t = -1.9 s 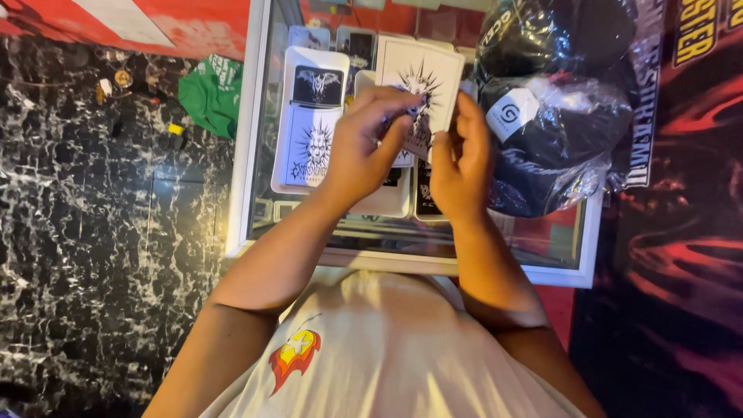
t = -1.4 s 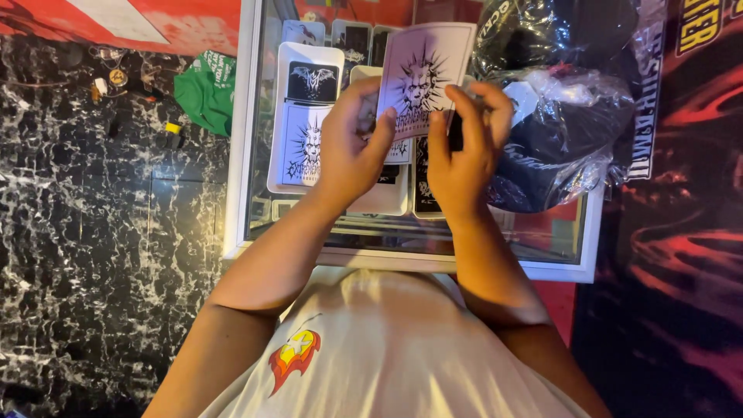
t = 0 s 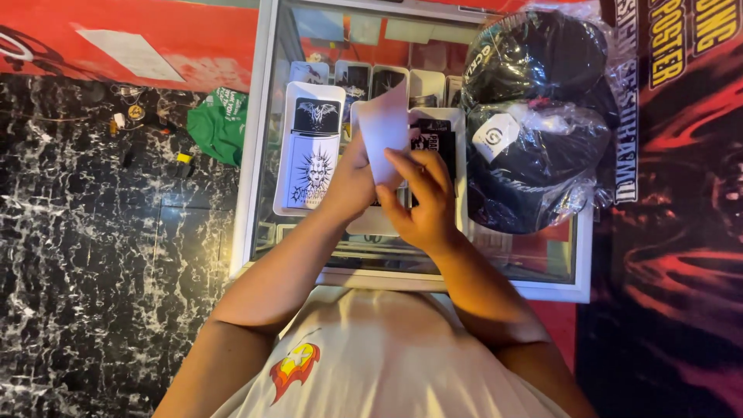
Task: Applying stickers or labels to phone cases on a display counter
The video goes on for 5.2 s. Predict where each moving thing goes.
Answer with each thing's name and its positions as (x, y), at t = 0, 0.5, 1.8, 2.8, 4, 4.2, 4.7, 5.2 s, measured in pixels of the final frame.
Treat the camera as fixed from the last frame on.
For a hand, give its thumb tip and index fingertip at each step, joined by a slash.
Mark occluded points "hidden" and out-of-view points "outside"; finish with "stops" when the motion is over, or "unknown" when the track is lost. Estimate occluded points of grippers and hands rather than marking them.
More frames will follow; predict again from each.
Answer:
white sticker with spiked skull logo: (385, 134) (400, 113) (417, 134) (406, 115) (411, 126) (425, 120) (403, 119) (409, 145)
left hand: (404, 150)/(405, 119) (382, 130)/(380, 111) (360, 113)/(378, 135) (368, 130)/(364, 100) (376, 133)/(369, 110) (377, 130)/(372, 116) (368, 134)/(373, 117) (372, 137)/(390, 139)
right hand: (382, 186)/(385, 153) (427, 144)/(432, 122) (456, 131)/(443, 141) (441, 139)/(444, 118) (442, 133)/(444, 123) (448, 135)/(451, 123) (435, 139)/(447, 115) (445, 138)/(440, 136)

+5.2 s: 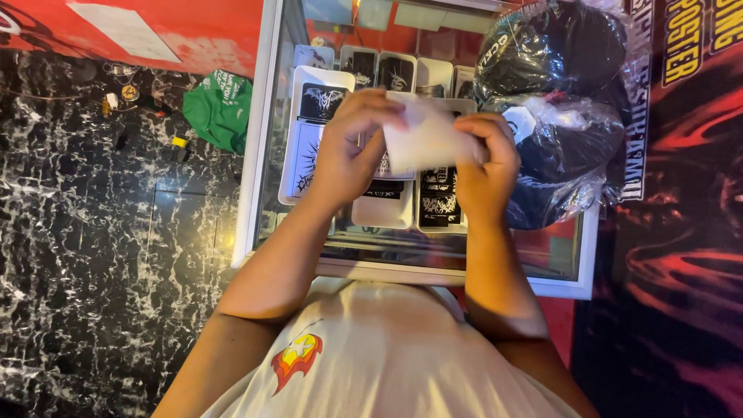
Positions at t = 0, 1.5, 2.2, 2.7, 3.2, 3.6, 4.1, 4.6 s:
white sticker with spiked skull logo: (425, 136) (412, 123) (416, 116) (410, 99) (443, 110) (443, 114) (422, 141) (409, 133)
left hand: (387, 126)/(407, 129) (393, 121)/(394, 118) (394, 122)/(392, 92) (386, 116)/(386, 99) (426, 151)/(421, 127) (424, 146)/(420, 114) (382, 143)/(393, 125) (380, 151)/(380, 138)
right hand: (461, 130)/(457, 128) (450, 135)/(448, 129) (439, 140)/(445, 118) (429, 156)/(467, 112) (426, 154)/(424, 137) (431, 149)/(425, 137) (433, 171)/(445, 151) (443, 163)/(454, 149)

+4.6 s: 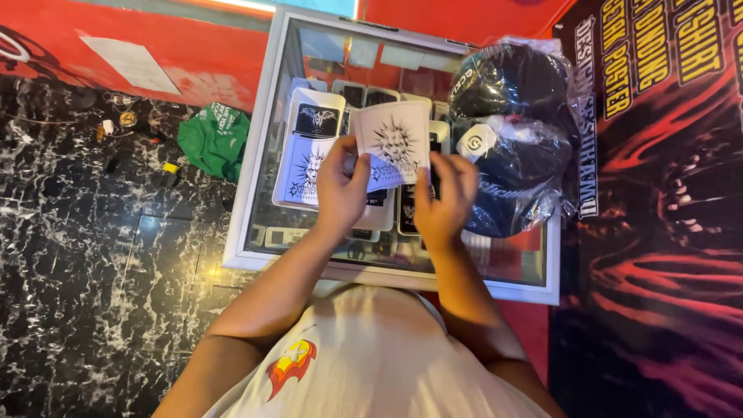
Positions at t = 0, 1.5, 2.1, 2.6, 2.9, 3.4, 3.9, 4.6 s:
white sticker with spiked skull logo: (392, 143) (413, 134) (400, 136) (362, 153) (405, 135) (409, 137) (417, 144) (410, 168)
left hand: (367, 158)/(368, 147) (403, 161)/(404, 139) (374, 150)/(379, 132) (373, 146)/(368, 111) (376, 155)/(374, 132) (375, 155)/(377, 140) (405, 164)/(402, 139) (398, 157)/(400, 150)
right hand: (422, 169)/(430, 156) (404, 169)/(413, 145) (416, 167)/(426, 142) (373, 198)/(374, 176) (429, 162)/(466, 129) (429, 160)/(448, 148) (422, 170)/(412, 165) (432, 161)/(430, 155)

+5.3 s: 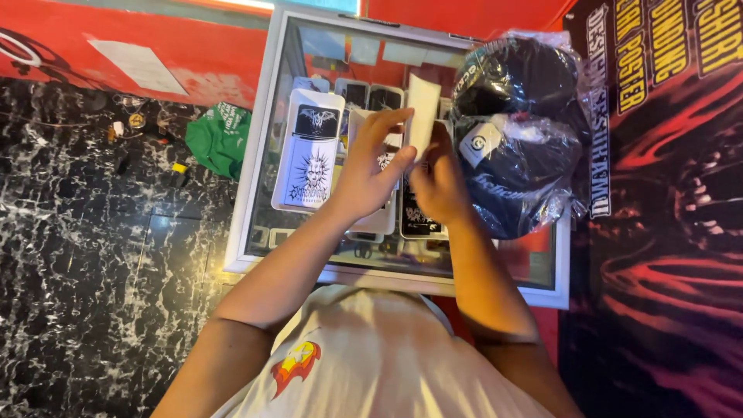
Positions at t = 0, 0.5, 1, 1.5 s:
white sticker with spiked skull logo: (421, 116) (401, 117) (384, 154) (374, 158)
left hand: (411, 147)/(411, 113) (374, 121)/(385, 108) (343, 143)/(329, 124) (327, 144)/(335, 128)
right hand: (409, 150)/(410, 131) (427, 143)/(426, 125) (396, 165)/(395, 150) (396, 157)/(399, 144)

